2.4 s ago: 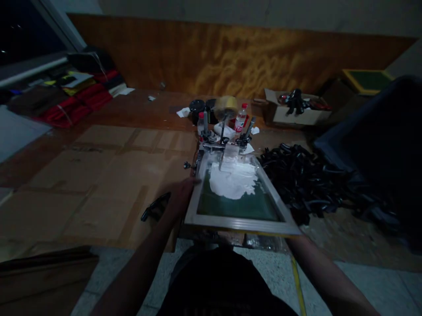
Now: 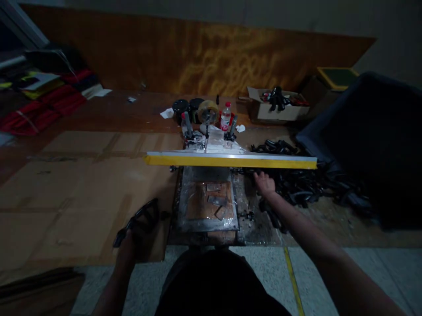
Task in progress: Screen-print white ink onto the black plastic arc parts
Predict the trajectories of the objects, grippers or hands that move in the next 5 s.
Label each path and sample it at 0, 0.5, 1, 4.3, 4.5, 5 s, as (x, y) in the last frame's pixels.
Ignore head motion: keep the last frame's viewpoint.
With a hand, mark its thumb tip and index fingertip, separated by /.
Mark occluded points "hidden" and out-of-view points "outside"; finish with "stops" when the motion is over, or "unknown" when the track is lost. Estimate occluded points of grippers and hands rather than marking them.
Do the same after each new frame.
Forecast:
aluminium screen-printing frame: (228, 158) (228, 158) (222, 193) (226, 193) (217, 195) (219, 194)
ink-covered squeegee: (216, 158) (216, 158) (216, 158) (216, 158) (212, 170) (209, 193)
black plastic arc part: (254, 174) (220, 189) hidden hidden hidden hidden
right hand: (258, 180)/(256, 178) (227, 189)/(222, 186) (239, 183)/(239, 190) (246, 170)/(243, 165) (219, 170)/(219, 157) (217, 200)/(214, 201)

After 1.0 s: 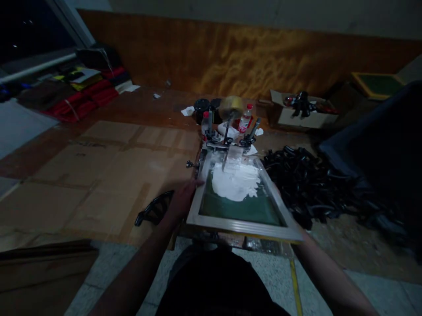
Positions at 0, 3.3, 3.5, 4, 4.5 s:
aluminium screen-printing frame: (239, 193) (238, 194) (229, 196) (230, 195) (232, 197)
ink-covered squeegee: (234, 159) (234, 159) (229, 170) (223, 192) (228, 165)
left hand: (195, 180)/(202, 183) (195, 179)/(201, 180) (202, 199)/(198, 189) (203, 198)/(201, 189) (201, 193)/(199, 185)
right hand: (254, 186)/(253, 194) (262, 174)/(259, 168) (235, 170)/(236, 158) (231, 200)/(227, 201) (230, 168)/(230, 154)

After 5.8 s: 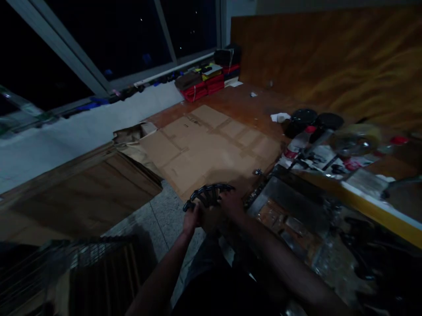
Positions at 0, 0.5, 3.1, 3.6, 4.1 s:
aluminium screen-printing frame: (369, 195) (369, 195) (369, 195) (369, 195) (307, 243)
bunch of black plastic arc parts: (208, 195) (213, 173) (243, 128) stops
black plastic arc part: hidden hidden outside (297, 234) hidden
right hand: (219, 201)/(220, 197) (209, 195)/(210, 187) outside (305, 251)/(292, 233) unknown

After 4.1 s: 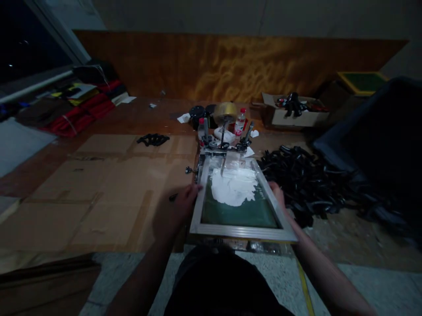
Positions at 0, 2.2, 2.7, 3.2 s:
aluminium screen-printing frame: (237, 195) (248, 163) (248, 163) (236, 195)
black plastic arc part: hidden (266, 205) (232, 197) hidden

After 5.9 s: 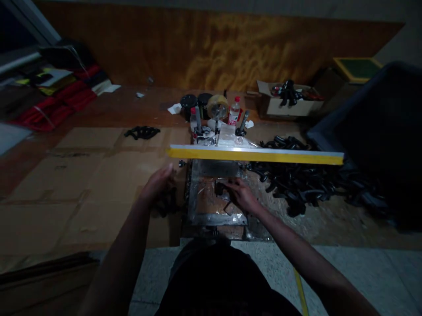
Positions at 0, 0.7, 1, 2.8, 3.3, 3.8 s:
aluminium screen-printing frame: (244, 151) (225, 190) (226, 190) (242, 152) (242, 152) (229, 188)
ink-covered squeegee: (228, 134) (228, 134) (218, 195) (224, 134) stops
black plastic arc part: hidden hidden hidden (268, 180) (227, 184) hidden
left hand: (173, 168)/(177, 175) (200, 196)/(196, 186) (200, 196)/(198, 188) unknown
right hand: (236, 189)/(226, 184) (238, 164)/(240, 151) (225, 195)/(221, 196) (268, 185)/(267, 186) (238, 191)/(230, 182) (249, 182)/(249, 180)

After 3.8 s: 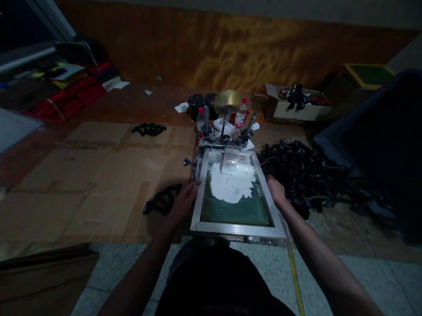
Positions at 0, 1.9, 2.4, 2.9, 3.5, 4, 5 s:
aluminium screen-printing frame: (234, 189) (253, 153) stops
bunch of black plastic arc parts: (162, 200) (162, 200) (163, 199) (163, 199) (159, 199) (149, 190) (136, 133)
black plastic arc part: hidden hidden (255, 174) (255, 172) (223, 187) (231, 191) (231, 191)
left hand: (197, 186)/(200, 182) (206, 170)/(213, 172) unknown
right hand: (253, 184)/(253, 182) (231, 192)/(232, 191) (258, 179)/(253, 177) (262, 181)/(254, 181) (230, 193)/(221, 189) (169, 201)/(166, 207) (167, 195)/(160, 186)

